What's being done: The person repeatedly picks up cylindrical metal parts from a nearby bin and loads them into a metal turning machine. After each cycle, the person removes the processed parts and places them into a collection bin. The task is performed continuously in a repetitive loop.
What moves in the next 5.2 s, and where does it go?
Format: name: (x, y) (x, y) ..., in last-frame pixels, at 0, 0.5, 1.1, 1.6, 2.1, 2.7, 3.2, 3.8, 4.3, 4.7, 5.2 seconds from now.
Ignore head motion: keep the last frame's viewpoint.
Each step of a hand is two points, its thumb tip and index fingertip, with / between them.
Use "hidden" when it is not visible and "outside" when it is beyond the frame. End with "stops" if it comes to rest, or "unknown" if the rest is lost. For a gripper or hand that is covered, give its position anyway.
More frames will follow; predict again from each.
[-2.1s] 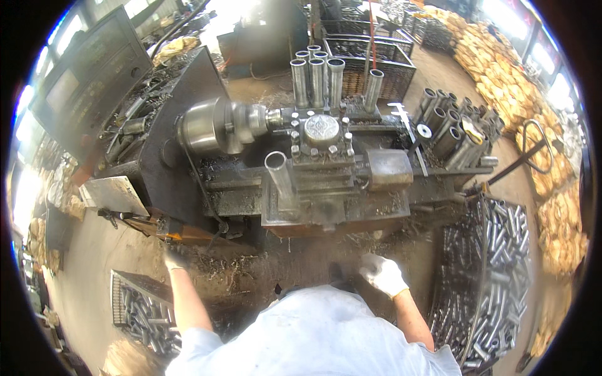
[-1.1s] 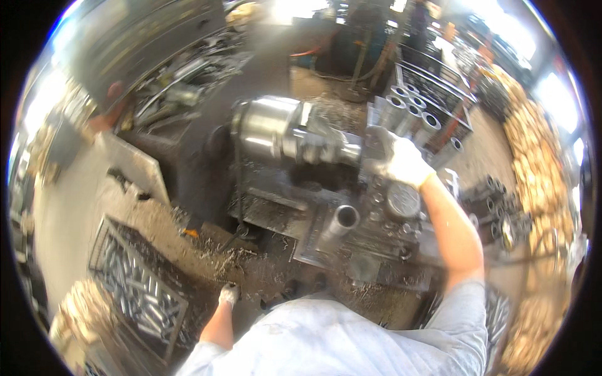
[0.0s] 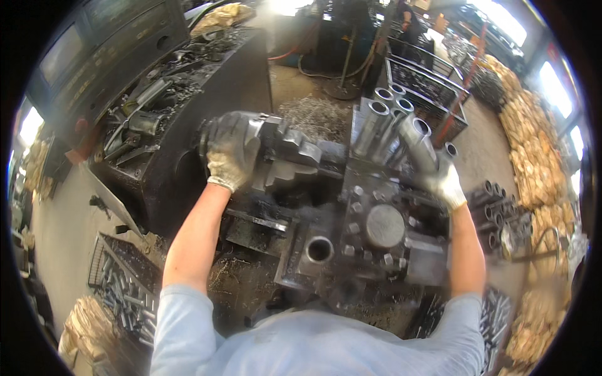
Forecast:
flared steel tube: (420, 149) (267, 272) (341, 299) (361, 295) (361, 295) (361, 295) (361, 295) (361, 295) (361, 295) (361, 294) (295, 331)
flared steel tube: (317, 255) (317, 255) (317, 255) (279, 237) (286, 259) (341, 166) (340, 170) (330, 167) stops
curved metal half-sleeve: hidden (290, 272) (294, 266) (288, 268) (290, 254) hidden hidden hidden hidden hidden hidden
curved metal half-sleeve: hidden hidden (266, 278) (262, 227) (276, 253) hidden hidden hidden hidden hidden hidden
left hand: (252, 142)/(245, 121) (281, 286)/(293, 254) (275, 266)/(280, 256) (271, 225)/(271, 207) (248, 238)/(285, 234) (283, 234)/(281, 218) (170, 263)/(182, 268) (154, 253)/(155, 252) (121, 105)/(111, 83) (242, 300)/(238, 291) (245, 375)/(246, 375)
right hand: (412, 170)/(422, 152) (287, 314)/(290, 287) (325, 303)/(333, 288) (294, 292)/(304, 281) (267, 276)/(290, 260) (369, 174)/(361, 155) (349, 189)/(359, 176) (384, 179)/(387, 158) (417, 299)/(424, 283) (373, 307)/(387, 281) (293, 333)/(289, 315)

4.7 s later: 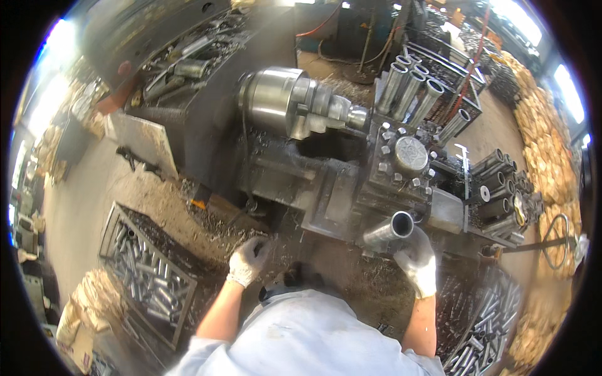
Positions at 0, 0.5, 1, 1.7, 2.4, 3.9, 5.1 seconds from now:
flared steel tube: (388, 231) (321, 275) outside outside outside outside outside
left hand: (264, 250)/(261, 241) (255, 349)/(256, 350) outside outside outside outside outside
right hand: (399, 253)/(411, 227) (317, 281)/(315, 260) outside/(125, 375) outside outside outside outside

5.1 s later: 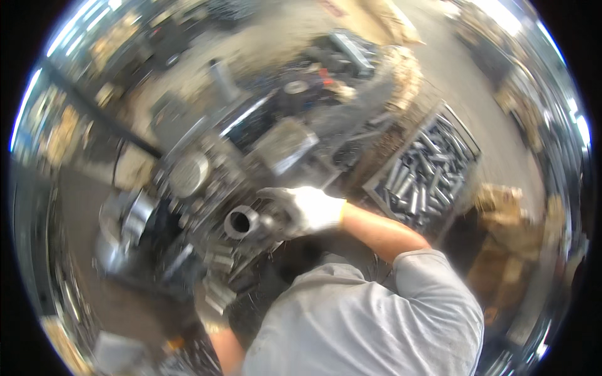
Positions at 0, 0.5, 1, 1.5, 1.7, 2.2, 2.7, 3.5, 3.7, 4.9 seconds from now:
flared steel tube: (252, 224) (196, 296) (122, 252) (167, 171) (162, 180) (158, 178) (132, 210) hidden hidden hidden
curved metal half-sleeve: (221, 258) (224, 242) (128, 237) hidden hidden hidden hidden hidden hidden hidden
curved metal half-sleeve: (218, 294) (202, 297) hidden hidden hidden hidden hidden hidden hidden hidden
left hand: (215, 274)/(221, 276) (180, 280)/(191, 272) (142, 263)/(119, 243) (142, 257)/(120, 248) (200, 315)/(202, 312) (183, 347)/(190, 346) (121, 316)/(104, 315) (291, 366)/(291, 365) (434, 362)/(429, 361) outside
right hand: (284, 219)/(276, 192) (236, 258)/(228, 240) (154, 270)/(140, 232) (190, 159)/(185, 146) (179, 181)/(176, 168) (168, 183)/(153, 172) (213, 232)/(195, 228) (262, 312)/(256, 311) (284, 335)/(280, 335) outside

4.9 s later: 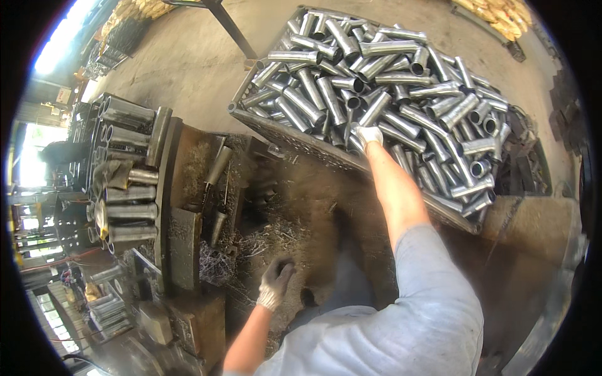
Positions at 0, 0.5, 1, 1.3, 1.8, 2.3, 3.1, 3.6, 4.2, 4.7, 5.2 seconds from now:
flared steel tube: hidden hidden hidden (139, 359) (139, 359) (141, 348) (142, 340) (120, 356) (196, 373) (184, 375) (177, 371)
flared steel tube: (373, 111) (277, 192) outside outside (175, 369) outside stops
flared steel tube: hidden (328, 93) (303, 193) (202, 361) (177, 365) (176, 372) (176, 372) (176, 372) (176, 372) (176, 372) outside
curved metal half-sleeve: hidden hidden hidden hidden hidden hidden hidden (118, 346) (192, 369) outside outside
curved metal half-sleeve: hidden hidden hidden hidden hidden hidden hidden hidden (208, 374) outside outside
left hand: (290, 267)/(289, 262) (289, 190)/(286, 189) outside outside (180, 359)/(172, 356) (152, 369)/(141, 375) (154, 370)/(143, 375) (150, 370)/(141, 374) (194, 373)/(195, 364) (203, 375)/(182, 370) outside
right hand: (354, 127)/(365, 134) (312, 125)/(322, 119) (301, 198)/(299, 183) (218, 362)/(208, 360) (188, 362)/(178, 355) (140, 348)/(141, 340) (148, 342)/(148, 333) (125, 350)/(112, 346) outside/(215, 365) (196, 374)/(180, 363) (209, 364)/(200, 356)

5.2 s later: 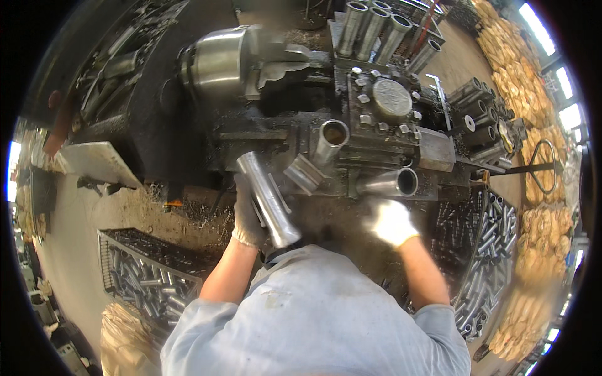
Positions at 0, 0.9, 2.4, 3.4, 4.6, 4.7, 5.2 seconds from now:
flared steel tube: (388, 183) (388, 183) (388, 183) (256, 342) outside stops
flared steel tube: (268, 200) (301, 48) (317, 62) hidden hidden hidden hidden
curved metal half-sleeve: (305, 174) (289, 57) hidden hidden hidden hidden hidden
left hand: (234, 175)/(275, 176) (278, 130)/(271, 119) (92, 66)/(76, 55) (286, 350)/(282, 348) outside outside outside
right hand: (363, 214)/(361, 195) (345, 68)/(328, 24) (439, 192)/(442, 176) (268, 329)/(261, 318) outside outside outside

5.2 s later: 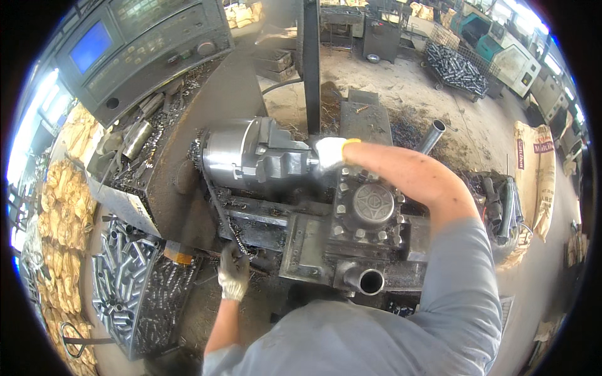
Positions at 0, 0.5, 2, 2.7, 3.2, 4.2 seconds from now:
flared steel tube: (313, 160) (329, 162) (459, 351) hidden hidden hidden
flared steel tube: (363, 279) (363, 279) (363, 279) (291, 283) (278, 237) (323, 156)
curved metal half-sleeve: hidden hidden (305, 247) (313, 264) (301, 229) hidden
curved metal half-sleeve: hidden hidden (267, 254) (282, 283) hidden hidden
left hand: (245, 258)/(236, 248) (252, 165)/(233, 127) (270, 236)/(282, 237) (287, 256)/(307, 264) (252, 220)/(283, 213) (182, 270)/(194, 264)
right hand: (321, 177)/(324, 163) (352, 177)/(357, 164) (444, 357)/(447, 363) (306, 297)/(292, 274) (283, 263)/(295, 248) (330, 169)/(331, 156)

